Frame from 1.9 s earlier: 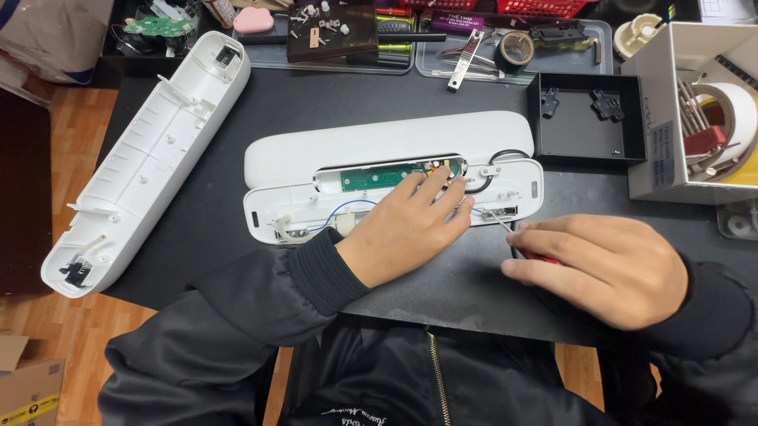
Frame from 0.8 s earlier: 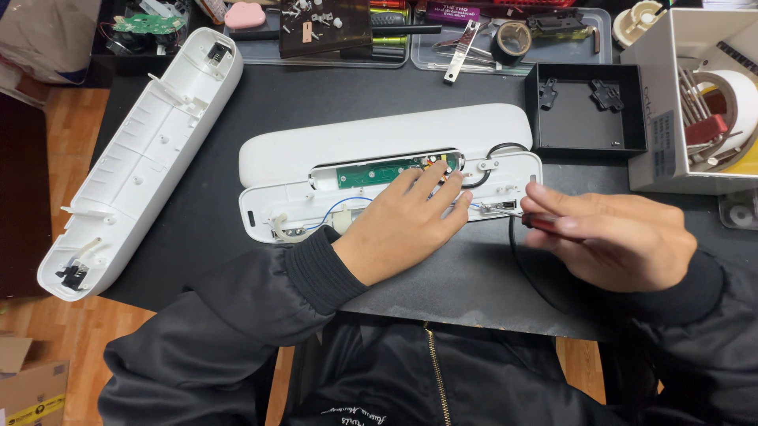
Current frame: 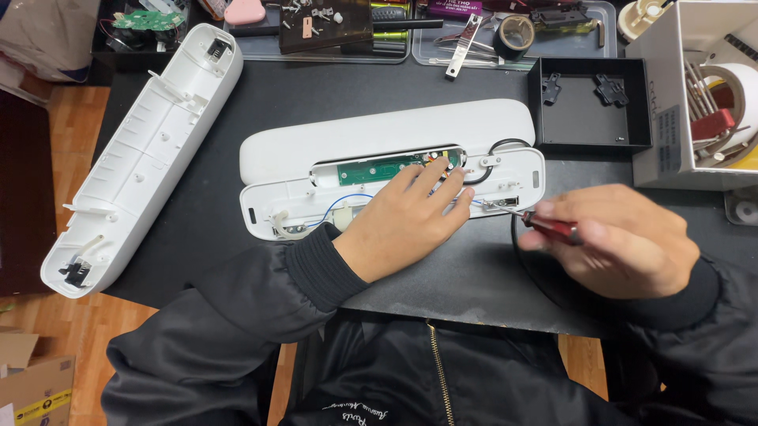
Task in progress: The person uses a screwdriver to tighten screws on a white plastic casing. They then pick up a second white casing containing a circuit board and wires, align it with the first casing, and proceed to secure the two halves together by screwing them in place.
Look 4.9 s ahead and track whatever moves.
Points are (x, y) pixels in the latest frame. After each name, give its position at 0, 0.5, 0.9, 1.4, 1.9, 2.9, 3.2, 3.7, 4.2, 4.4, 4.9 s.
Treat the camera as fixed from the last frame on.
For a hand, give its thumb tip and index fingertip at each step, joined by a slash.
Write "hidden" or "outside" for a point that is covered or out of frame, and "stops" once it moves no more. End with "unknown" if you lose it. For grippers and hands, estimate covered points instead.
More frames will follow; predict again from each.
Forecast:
left hand: (449, 195)/(462, 194) (450, 198)/(463, 193) (454, 198)/(477, 162) (446, 224)/(452, 132) (445, 222)/(447, 128) (435, 255)/(453, 137) (408, 158)/(426, 115) (353, 147)/(400, 140) (369, 205)/(390, 166) (342, 202)/(356, 183) (313, 205)/(305, 207)
right hand: (519, 226)/(571, 221) (530, 230)/(537, 230) (519, 238)/(543, 236) (528, 232)/(548, 228) (524, 241)/(553, 233) (527, 227)/(553, 225) (554, 219)/(565, 214) (538, 228)/(572, 214) (557, 230)/(574, 213) (551, 229)/(568, 218) (553, 231)/(568, 221)

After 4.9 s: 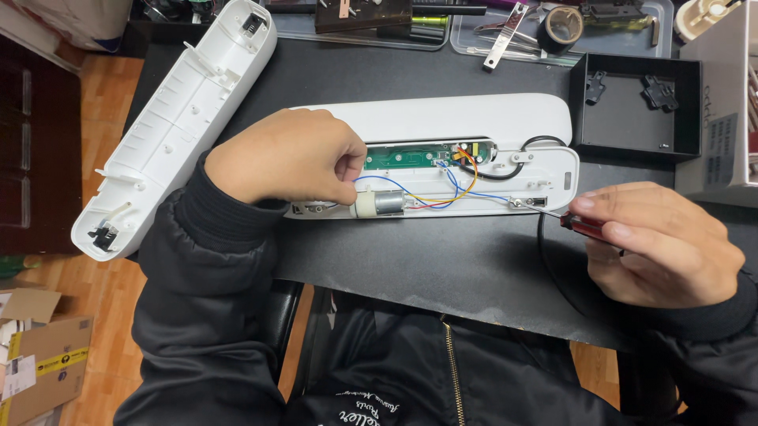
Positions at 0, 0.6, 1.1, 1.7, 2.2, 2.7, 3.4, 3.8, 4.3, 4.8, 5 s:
red-handled screwdriver: (576, 222) (574, 226) (573, 225) (576, 221) (578, 218) (575, 215) (575, 216) (580, 219) (590, 220) (650, 217) (692, 212)
left hand: (340, 189)/(331, 190) (339, 186)/(345, 180) (365, 172)/(374, 169) (483, 197)/(475, 187) (494, 203)/(508, 191) (510, 183)/(496, 199) (504, 177)/(496, 201) (504, 183)/(498, 202) (509, 187)/(504, 203) (504, 186)/(499, 209) (510, 196)/(500, 206)
right hand: (589, 236)/(609, 227) (585, 236)/(603, 232) (583, 238)/(601, 232) (567, 230)/(612, 220) (583, 223)/(606, 210) (566, 227)/(617, 210) (578, 227)/(615, 216) (569, 224)/(613, 226) (592, 227)/(636, 236) (670, 224)/(729, 223) (725, 220)/outside

